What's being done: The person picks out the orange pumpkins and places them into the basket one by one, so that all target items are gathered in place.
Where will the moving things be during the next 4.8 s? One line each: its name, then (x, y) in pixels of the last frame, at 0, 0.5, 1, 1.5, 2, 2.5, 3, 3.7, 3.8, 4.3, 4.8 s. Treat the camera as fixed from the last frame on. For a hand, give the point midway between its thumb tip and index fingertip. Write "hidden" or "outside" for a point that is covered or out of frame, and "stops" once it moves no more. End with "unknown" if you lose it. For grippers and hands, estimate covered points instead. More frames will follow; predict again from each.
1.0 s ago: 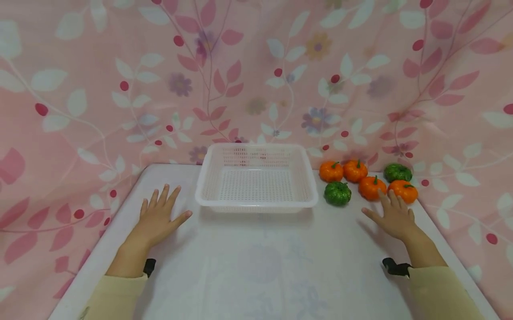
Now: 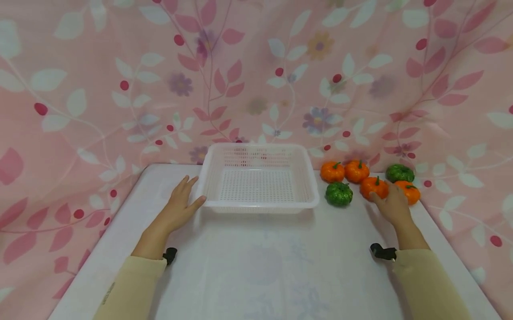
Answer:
small orange pumpkin: (374, 188) (374, 189) (374, 190) (374, 191) (375, 191) (378, 189) (375, 189) (363, 182) (361, 182) (344, 179) (324, 177)

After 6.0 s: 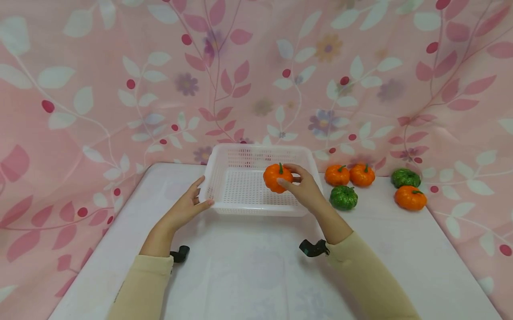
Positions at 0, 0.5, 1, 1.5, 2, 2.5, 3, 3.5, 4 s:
small orange pumpkin: (277, 178) (260, 178) (247, 179) (238, 180) (236, 187) (235, 191) stops
right hand: (278, 173) (259, 172) (245, 175) (235, 175) (231, 182) (230, 188) (232, 188) (232, 183) (240, 176)

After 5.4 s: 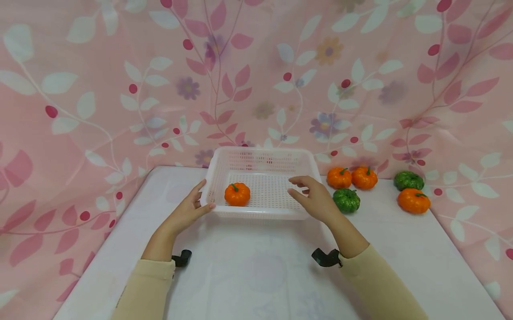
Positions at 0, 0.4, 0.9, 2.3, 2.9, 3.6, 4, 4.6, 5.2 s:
right hand: (287, 186) (304, 189) (331, 188) (401, 193) (416, 196) (426, 199) stops

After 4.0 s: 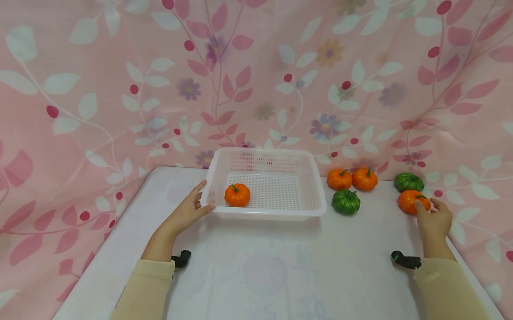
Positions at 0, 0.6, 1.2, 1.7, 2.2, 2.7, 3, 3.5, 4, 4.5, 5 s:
small orange pumpkin: (414, 203) (413, 203) (414, 203) (414, 204) (412, 204) (409, 203) (406, 200) (397, 196) (387, 190) (370, 186) (348, 185)
right hand: (427, 201) (426, 201) (426, 201) (426, 202) (423, 203) (419, 200) (414, 198) (405, 193) (394, 188) (378, 184) (355, 181)

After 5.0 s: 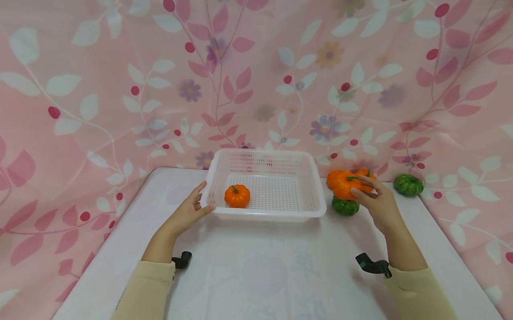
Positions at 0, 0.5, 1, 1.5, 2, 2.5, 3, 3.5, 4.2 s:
small orange pumpkin: (347, 185) (328, 183) (313, 180) (299, 176) (289, 172) (280, 171) (273, 172) (266, 176) (264, 179)
right hand: (355, 182) (336, 179) (319, 175) (304, 171) (293, 167) (282, 165) (274, 165) (265, 169) (264, 174)

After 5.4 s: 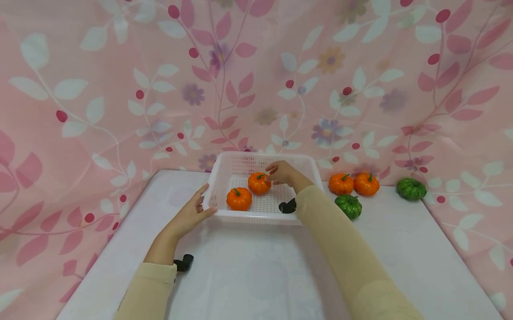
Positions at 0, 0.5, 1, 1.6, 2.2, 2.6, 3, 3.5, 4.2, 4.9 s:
right hand: (264, 175) (272, 167) (279, 166) (291, 169) (311, 173) (325, 179) (338, 185) (353, 188) (365, 188) (371, 188)

